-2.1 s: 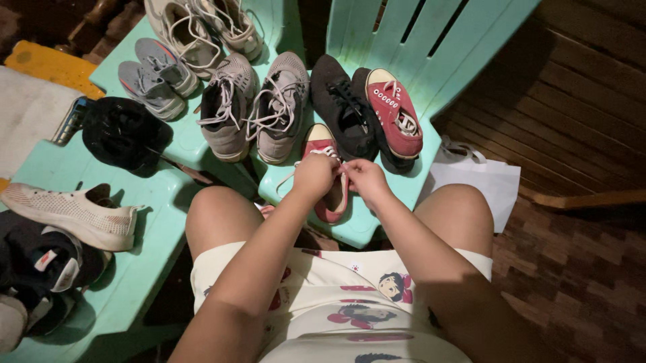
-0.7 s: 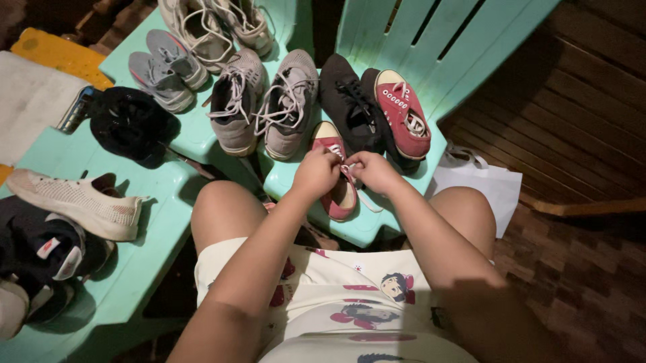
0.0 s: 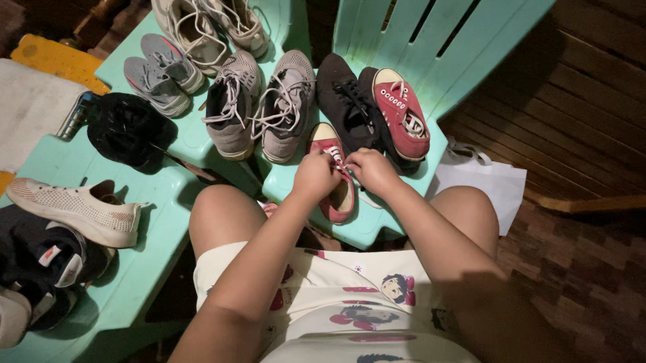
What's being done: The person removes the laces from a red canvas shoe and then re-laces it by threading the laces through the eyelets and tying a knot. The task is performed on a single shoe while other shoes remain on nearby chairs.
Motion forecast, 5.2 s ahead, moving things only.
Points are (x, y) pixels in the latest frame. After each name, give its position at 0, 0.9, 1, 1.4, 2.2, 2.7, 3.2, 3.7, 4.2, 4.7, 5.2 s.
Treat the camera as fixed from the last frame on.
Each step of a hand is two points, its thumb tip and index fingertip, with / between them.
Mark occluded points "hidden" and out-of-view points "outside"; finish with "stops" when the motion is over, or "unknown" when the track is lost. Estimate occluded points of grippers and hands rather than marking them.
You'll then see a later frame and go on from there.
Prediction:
white shoelace: (340, 163) (337, 158) (337, 159) (338, 159) (328, 160) (341, 167) (325, 177) (324, 166) stops
left hand: (336, 170)/(333, 164) (336, 163)/(331, 161) (335, 164)/(329, 161) (341, 170)/(335, 168) (321, 181)/(309, 168) (324, 186)/(309, 169) (323, 184)/(316, 182) (320, 183)/(314, 180) (321, 183)/(319, 181) (282, 170)/(286, 165) (319, 175)/(320, 173)
right hand: (349, 168)/(347, 163) (348, 171)/(348, 165) (349, 169)/(350, 165) (349, 167)/(349, 164) (345, 173)/(354, 168) (421, 154)/(419, 149) (473, 146)/(465, 128) (329, 175)/(329, 172) (326, 176)/(328, 171) (347, 161)/(351, 156) (333, 172)/(337, 166)

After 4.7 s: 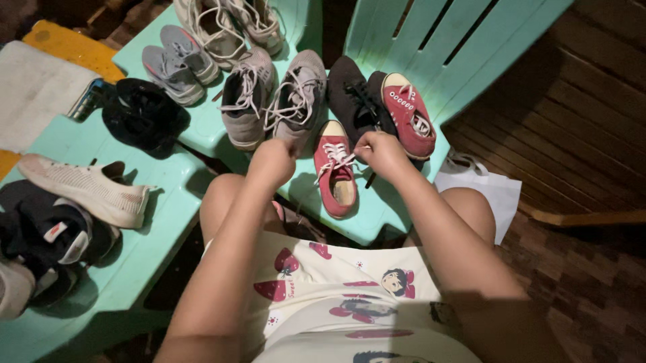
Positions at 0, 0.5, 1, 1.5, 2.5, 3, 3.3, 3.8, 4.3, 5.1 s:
left hand: (292, 159)/(297, 156) (328, 167)/(328, 165) (323, 171)/(317, 167) (324, 160)/(319, 159) (342, 171)/(339, 165) (326, 172)/(326, 163) (323, 173)/(321, 171) (314, 170)/(310, 163) (329, 177)/(320, 164) (331, 169)/(327, 169)
right hand: (356, 154)/(359, 150) (342, 164)/(346, 159) (346, 182)/(358, 178) (349, 181)/(362, 161) (350, 176)/(356, 170) (354, 174)/(361, 175) (355, 174)/(362, 175) (352, 175)/(358, 175) (353, 172)/(358, 173) (351, 173)/(357, 166)

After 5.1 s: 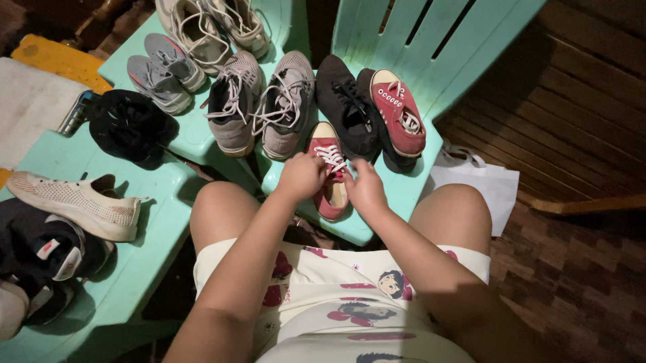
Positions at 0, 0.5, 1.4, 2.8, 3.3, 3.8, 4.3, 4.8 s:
left hand: (324, 172)/(320, 171) (319, 174)/(314, 178) (268, 124)/(270, 126) (306, 150)/(302, 149) (308, 156)/(307, 157) (311, 161)/(310, 156) (331, 148)/(328, 137) (344, 164)/(338, 168)
right hand: (343, 175)/(350, 167) (330, 171)/(332, 166) (346, 175)/(352, 172) (341, 177)/(348, 171) (346, 175)/(349, 170) (330, 151)/(327, 160) (329, 162)/(322, 164) (349, 174)/(353, 168)

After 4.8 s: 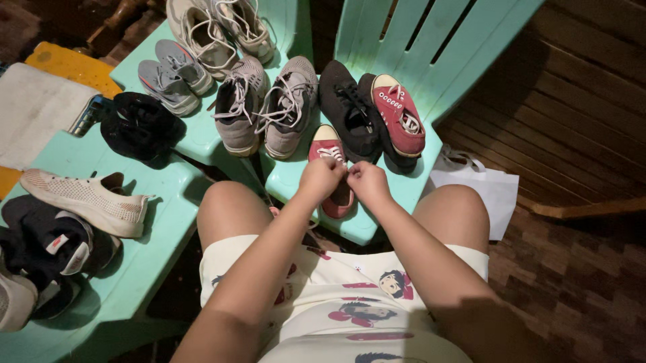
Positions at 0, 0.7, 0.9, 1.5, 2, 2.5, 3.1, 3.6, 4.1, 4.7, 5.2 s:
red canvas shoe: (332, 172) (330, 170) (333, 170) (329, 171) (331, 172) (329, 168) (325, 165) (326, 148) (331, 150) (329, 153) (326, 146)
left hand: (343, 166)/(337, 169) (347, 170)/(344, 169) (348, 177)/(341, 169) (331, 186)/(313, 165) (324, 183)/(323, 169) (327, 184)/(330, 170) (324, 178)/(318, 172) (320, 176)/(320, 168) (323, 180)/(324, 173) (320, 182)/(321, 171) (312, 176)/(314, 157)
right hand: (348, 175)/(352, 171) (354, 168)/(349, 169) (359, 163)/(356, 164) (577, 130)/(575, 118) (346, 177)/(349, 167) (344, 173)/(349, 159) (335, 167)/(340, 164) (334, 166)/(337, 163) (332, 167)/(338, 166) (344, 174)/(336, 166) (348, 170)/(349, 164)

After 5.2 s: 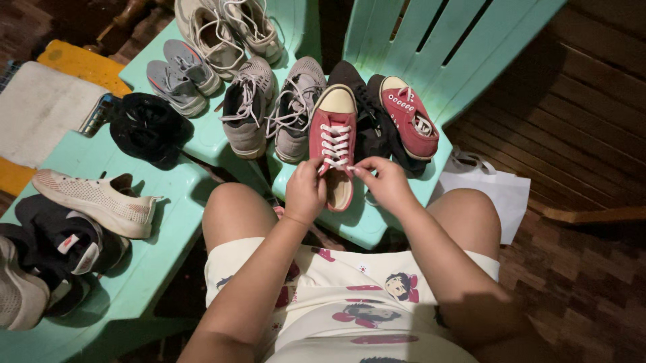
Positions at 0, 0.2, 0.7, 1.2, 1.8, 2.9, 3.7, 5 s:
red canvas shoe: (334, 146) (334, 143) (335, 137) (335, 139) (333, 149) (344, 154) (336, 181) (337, 181)
white shoelace: (336, 148) (334, 143) (334, 143) (334, 143) (334, 143) (345, 154) (339, 175) (344, 146)
left hand: (319, 177)/(322, 158) (318, 176)/(319, 156) (315, 173)/(311, 150) (315, 174)/(311, 151) (319, 174)/(315, 157) (331, 173)/(326, 167) (329, 186)/(332, 175) (339, 131)/(349, 145)
right hand: (356, 171)/(357, 165) (357, 173)/(368, 161) (364, 169)/(371, 170) (364, 172)/(371, 173) (355, 171)/(357, 171) (363, 171)/(370, 179) (350, 194)/(358, 198) (355, 151)/(355, 154)

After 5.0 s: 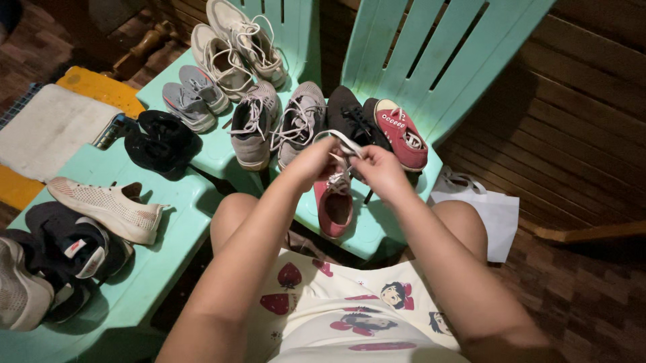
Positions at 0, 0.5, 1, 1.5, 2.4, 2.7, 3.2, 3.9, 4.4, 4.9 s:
white shoelace: (340, 156) (338, 173) (338, 170) (343, 166) (336, 182) (336, 182) (340, 180) stops
left hand: (336, 143)/(345, 156) (338, 160)/(337, 142) (343, 160)/(338, 148) (328, 158)/(330, 154) (330, 185)/(325, 182) (328, 181)/(323, 182) (327, 170)/(336, 173) (342, 169)/(339, 171) (344, 170)/(340, 167) (334, 166)/(332, 170)
right hand: (350, 160)/(350, 163) (347, 163)/(354, 136) (343, 180)/(337, 169) (385, 161)/(386, 160) (347, 197)/(347, 187) (354, 187)/(356, 189) (362, 169)/(354, 173) (348, 175)/(342, 172) (342, 186)/(342, 187) (350, 171)/(354, 171)

